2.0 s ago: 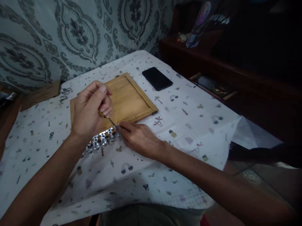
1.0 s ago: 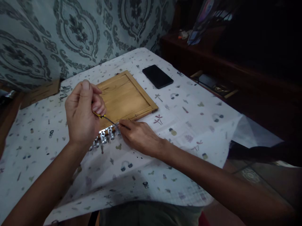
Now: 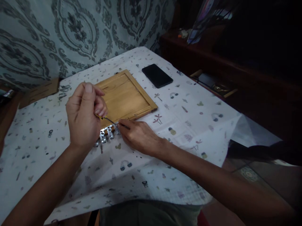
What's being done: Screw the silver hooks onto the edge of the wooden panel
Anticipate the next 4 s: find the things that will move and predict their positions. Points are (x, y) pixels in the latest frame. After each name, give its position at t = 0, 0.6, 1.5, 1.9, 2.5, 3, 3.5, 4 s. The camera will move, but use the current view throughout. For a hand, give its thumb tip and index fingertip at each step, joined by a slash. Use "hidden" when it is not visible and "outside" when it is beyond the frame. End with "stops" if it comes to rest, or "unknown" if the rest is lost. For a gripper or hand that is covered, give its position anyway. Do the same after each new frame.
yellow-handled screwdriver: (101, 117) (104, 118) (108, 111) (97, 106) (101, 115) (103, 116) (105, 116) hidden
left hand: (96, 77)/(105, 97) (107, 83)/(113, 104) (117, 83)/(115, 99) (97, 69)/(99, 88) (98, 79)/(102, 97) (98, 82)/(103, 98) (107, 88)/(110, 99) unknown

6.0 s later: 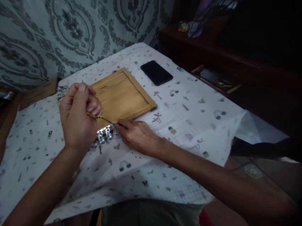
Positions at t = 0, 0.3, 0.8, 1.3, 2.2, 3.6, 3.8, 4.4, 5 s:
yellow-handled screwdriver: (99, 117) (98, 118) (100, 118) (101, 118) (107, 114) (100, 116) (101, 117) (105, 116) (107, 116)
left hand: (88, 79)/(95, 95) (91, 80)/(96, 97) (93, 77)/(97, 98) (99, 83)/(103, 100) (114, 82)/(117, 98) (91, 82)/(99, 97) (94, 82)/(100, 98) (108, 82)/(110, 100) (114, 85)/(115, 104)

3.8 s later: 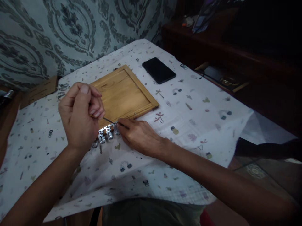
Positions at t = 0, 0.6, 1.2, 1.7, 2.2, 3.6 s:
yellow-handled screwdriver: (101, 117) (104, 116) (106, 117) (104, 113) (106, 114) (61, 150)
left hand: (93, 80)/(99, 98) (107, 80)/(110, 100) (114, 84)/(115, 104) (104, 78)/(107, 93) (109, 82)/(113, 101) (40, 126)/(54, 147)

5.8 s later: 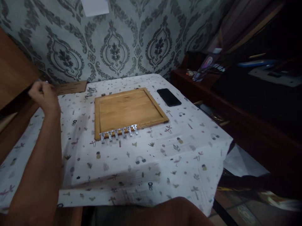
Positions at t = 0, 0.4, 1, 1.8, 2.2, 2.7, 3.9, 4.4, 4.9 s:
yellow-handled screwdriver: hidden (65, 108) (108, 106) (142, 107) (145, 110) stops
silver metal hook: hidden hidden hidden hidden hidden hidden (78, 98) (78, 94) (78, 90)
left hand: (45, 86)/(49, 88) (51, 84)/(58, 88) (95, 86)/(101, 90) (89, 93)/(86, 90) (90, 97)/(88, 94) (91, 96)/(90, 93) (79, 97)/(79, 96) (88, 97)/(87, 95) (82, 88)/(81, 88)

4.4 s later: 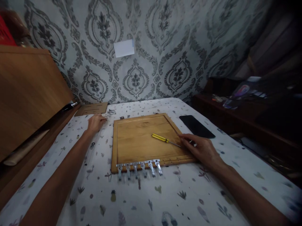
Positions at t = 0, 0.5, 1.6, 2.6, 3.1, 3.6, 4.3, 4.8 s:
silver metal hook: (100, 116) (101, 112) outside (172, 165) (170, 164) stops
left hand: (107, 118)/(106, 116) (104, 112)/(104, 111) outside (163, 152)/(164, 152) (161, 153)/(165, 154) (161, 154)/(165, 154) (160, 155)/(165, 155) (160, 155)/(166, 157)
right hand: (182, 139)/(177, 137) (182, 138)/(178, 137) outside (173, 172)/(171, 168) (171, 172)/(170, 170) (170, 174)/(168, 172) stops

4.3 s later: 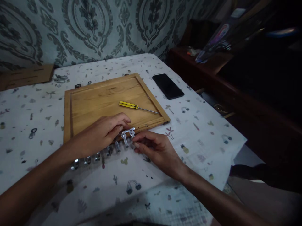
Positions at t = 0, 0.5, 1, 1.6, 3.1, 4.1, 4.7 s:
left hand: (123, 126)/(131, 124) (123, 126)/(132, 126) (125, 129)/(132, 128) (131, 142)/(133, 123) (128, 140)/(133, 121) (130, 140)/(133, 121) (131, 142)/(135, 124)
right hand: (134, 145)/(131, 143) (134, 145)/(131, 143) (137, 140)/(135, 137) (140, 145)/(131, 142) (143, 151)/(133, 153) (144, 149)/(136, 151) (152, 141)/(136, 131)

